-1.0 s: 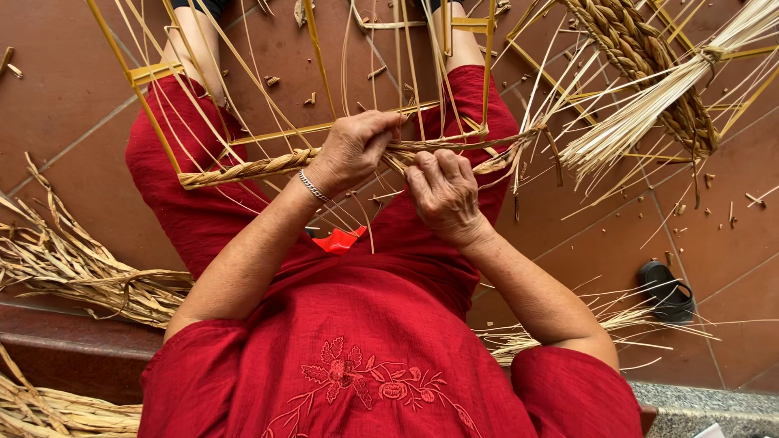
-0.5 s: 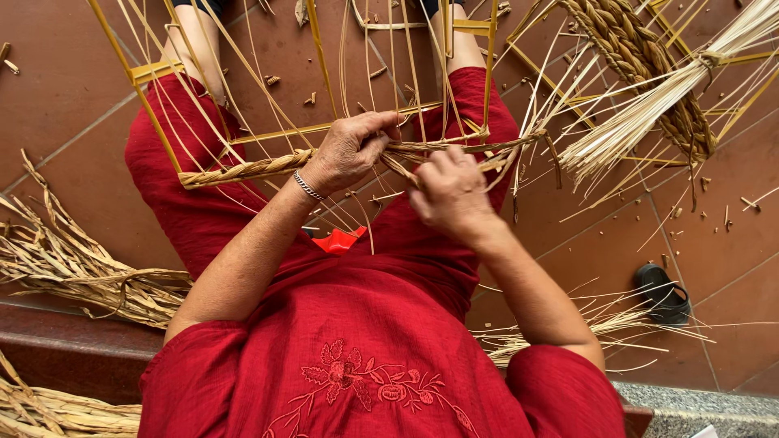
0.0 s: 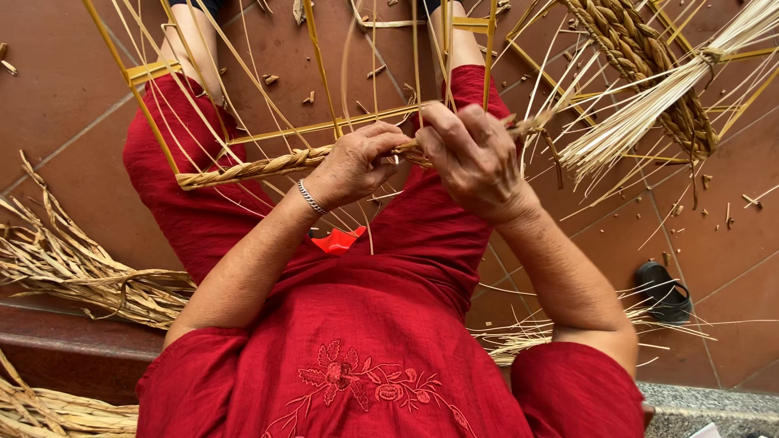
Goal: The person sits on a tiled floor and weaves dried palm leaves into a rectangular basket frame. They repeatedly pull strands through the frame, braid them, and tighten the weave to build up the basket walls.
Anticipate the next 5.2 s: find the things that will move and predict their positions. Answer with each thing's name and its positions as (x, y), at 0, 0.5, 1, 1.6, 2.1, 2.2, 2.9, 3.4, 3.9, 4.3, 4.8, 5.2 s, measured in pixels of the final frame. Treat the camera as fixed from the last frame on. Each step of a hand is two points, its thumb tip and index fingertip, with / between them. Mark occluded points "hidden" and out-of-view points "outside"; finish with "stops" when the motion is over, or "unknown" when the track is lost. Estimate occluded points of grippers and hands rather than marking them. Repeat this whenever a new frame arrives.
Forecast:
dried palm leaf weaving strands: (438, 144) (455, 136) (449, 143) (448, 146) (441, 158) (445, 157) (445, 148) (463, 140) (462, 140) (463, 142) (460, 136) (446, 154)
left hand: (397, 170)/(410, 142) (398, 135)/(403, 114) (396, 157)/(396, 146) (387, 130)/(386, 126) (385, 115)/(387, 105) (389, 118)/(384, 100) (406, 127)/(413, 121) (424, 153)/(432, 138) (426, 151)/(436, 137) (439, 141)/(426, 131) (420, 139)/(412, 132) (412, 101)/(412, 111)
right hand: (434, 124)/(436, 127) (510, 129)/(544, 129) (403, 149)/(411, 129) (406, 142)/(433, 139) (483, 156)/(496, 155) (494, 151)/(512, 142) (478, 162)/(480, 156) (458, 142)/(455, 129) (465, 136)/(470, 134) (478, 135)/(485, 132) (433, 127)/(468, 134) (465, 155)/(482, 156)

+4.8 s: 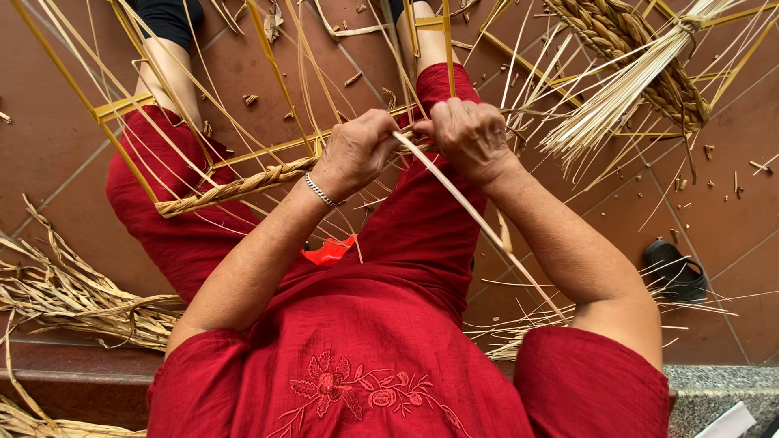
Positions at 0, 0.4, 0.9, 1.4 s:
dried palm leaf weaving strands: (438, 131) (427, 151) (422, 146) (433, 136)
left hand: (398, 139)/(389, 133) (387, 103)/(388, 112) (258, 129)/(253, 119) (155, 136)/(153, 135)
right hand: (410, 126)/(446, 129) (446, 150)/(464, 149) (455, 126)/(463, 124) (471, 115)/(469, 117)

